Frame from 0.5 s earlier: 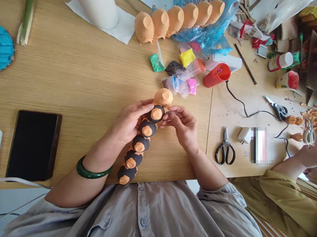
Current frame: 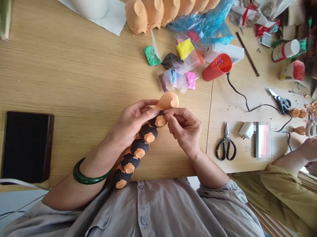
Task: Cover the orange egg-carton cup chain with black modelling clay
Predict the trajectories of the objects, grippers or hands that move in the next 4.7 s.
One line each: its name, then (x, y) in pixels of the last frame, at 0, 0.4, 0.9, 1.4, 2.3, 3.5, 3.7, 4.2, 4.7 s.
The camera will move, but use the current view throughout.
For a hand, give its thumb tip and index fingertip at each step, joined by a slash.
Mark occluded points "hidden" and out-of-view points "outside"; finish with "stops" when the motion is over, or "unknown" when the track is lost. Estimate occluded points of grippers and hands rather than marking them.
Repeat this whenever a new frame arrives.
orange egg-carton cup chain with black clay: (145, 140) (144, 141) (141, 141) (139, 142) (141, 147) (137, 149) stops
left hand: (166, 111)/(161, 104) (166, 113)/(160, 104) (162, 108)/(160, 103) (157, 108)/(158, 100) (158, 120)/(159, 118) (156, 123)/(154, 121) (157, 120)/(159, 121) (157, 127)/(158, 118) (156, 118)/(160, 120)
right hand: (164, 113)/(164, 114) (162, 114)/(162, 115) (160, 117)/(156, 114) (167, 107)/(162, 112) (158, 119)/(160, 121) (160, 116)/(159, 125) (161, 118)/(160, 121) (157, 122)/(160, 124) (162, 115)/(161, 123)

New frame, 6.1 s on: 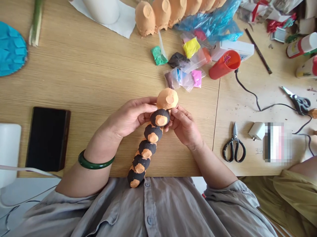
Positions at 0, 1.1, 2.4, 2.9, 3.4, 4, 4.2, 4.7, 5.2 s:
left hand: (162, 108)/(166, 110) (164, 107)/(170, 107) (167, 114)/(168, 113) (162, 114)/(169, 111) (164, 112)/(166, 114) (162, 113)/(171, 108) (165, 117)/(174, 105) (162, 115)/(168, 110) (163, 118)/(164, 113)
right hand: (170, 107)/(167, 111) (169, 110)/(168, 109) (165, 112)/(167, 118) (167, 112)/(170, 119) (165, 110)/(165, 118) (168, 111)/(167, 117) (165, 113)/(165, 119) (166, 117)/(163, 118) (163, 114)/(164, 117)

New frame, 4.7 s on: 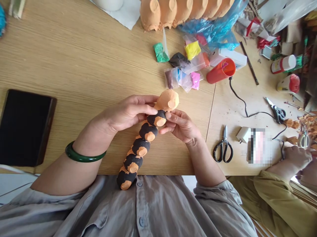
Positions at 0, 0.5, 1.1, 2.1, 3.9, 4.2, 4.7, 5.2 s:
orange egg-carton cup chain with black clay: (145, 140) (143, 139) (148, 139) (140, 133) (144, 132) (146, 130) (142, 124) (142, 121)
left hand: (161, 111)/(167, 107) (162, 115)/(163, 109) (162, 110)/(170, 102) (164, 105)/(166, 102) unknown
right hand: (166, 114)/(162, 115) (162, 111)/(162, 114) (168, 109)/(167, 111) (166, 107)/(164, 111) (159, 113)/(156, 113) (161, 110)/(160, 112) (159, 113)/(153, 113) (155, 116)/(152, 113)

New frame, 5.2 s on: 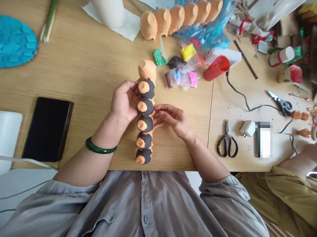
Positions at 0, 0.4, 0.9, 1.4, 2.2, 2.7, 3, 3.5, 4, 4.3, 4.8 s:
orange egg-carton cup chain with black clay: (146, 115) (149, 119) (146, 122) stops
small clear bag of black clay: (176, 63) (176, 63) (176, 63) (170, 70) (156, 84) (158, 85) (157, 86) (162, 93) (164, 96) (168, 95) (162, 103)
left hand: (139, 81)/(139, 84) (146, 86)/(146, 83) (141, 87)/(141, 77) (141, 87)/(148, 82) (168, 96)/(162, 95) (162, 95)/(166, 97) (163, 96)/(165, 98) (160, 105)/(159, 110) (162, 108)/(162, 114) (169, 104)/(165, 87) (158, 84)/(149, 108)
right hand: (157, 111)/(154, 109) (154, 113)/(154, 113) (182, 90)/(178, 90) (194, 65)/(187, 62) (161, 103)/(156, 91) (162, 102)/(159, 93) (165, 102)/(159, 97) (174, 99)/(170, 100) (173, 102)/(165, 95) (176, 95)/(171, 92) (164, 101)/(162, 102)

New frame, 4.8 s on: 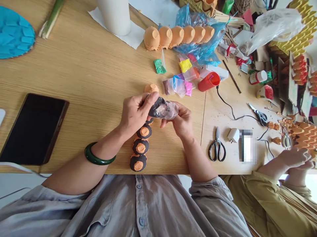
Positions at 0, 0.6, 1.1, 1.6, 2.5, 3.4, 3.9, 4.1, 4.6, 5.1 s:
small clear bag of black clay: (161, 109) (155, 105) (153, 108) (151, 109) (151, 108) (147, 100) (147, 100) (148, 100) (154, 107) (156, 105)
left hand: (161, 92)/(149, 113) (154, 84)/(142, 107) (152, 88)/(149, 98) (151, 87)/(153, 91) (151, 89)/(153, 95) (141, 80)/(143, 86) (144, 82)/(145, 87) (142, 82)/(144, 86) (149, 86)/(150, 87) (148, 85)/(151, 86)
right hand: (164, 107)/(161, 108) (164, 111)/(155, 106) (157, 116)/(147, 112) (147, 119)/(147, 116) (154, 119)/(151, 117) (168, 100)/(164, 103) (167, 101)/(166, 106) (167, 106)/(167, 105) (160, 110)/(160, 118) (163, 109)/(159, 117)

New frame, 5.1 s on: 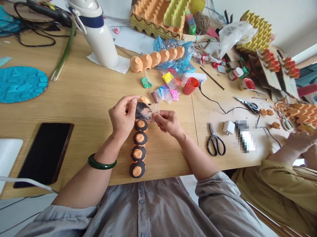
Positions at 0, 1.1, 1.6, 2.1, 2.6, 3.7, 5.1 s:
small clear bag of black clay: (145, 111) (148, 121) (147, 121) (145, 116) hidden (160, 84) (160, 84)
left hand: (136, 97)/(139, 98) (152, 113)/(148, 118) (152, 112)/(145, 120) (142, 101)/(142, 112) (136, 100)/(139, 97) (152, 109)/(156, 107) (160, 115)/(162, 115)
right hand: (150, 112)/(151, 122) (150, 115)/(159, 126) (151, 113)/(159, 123) (154, 109)/(160, 118) unknown

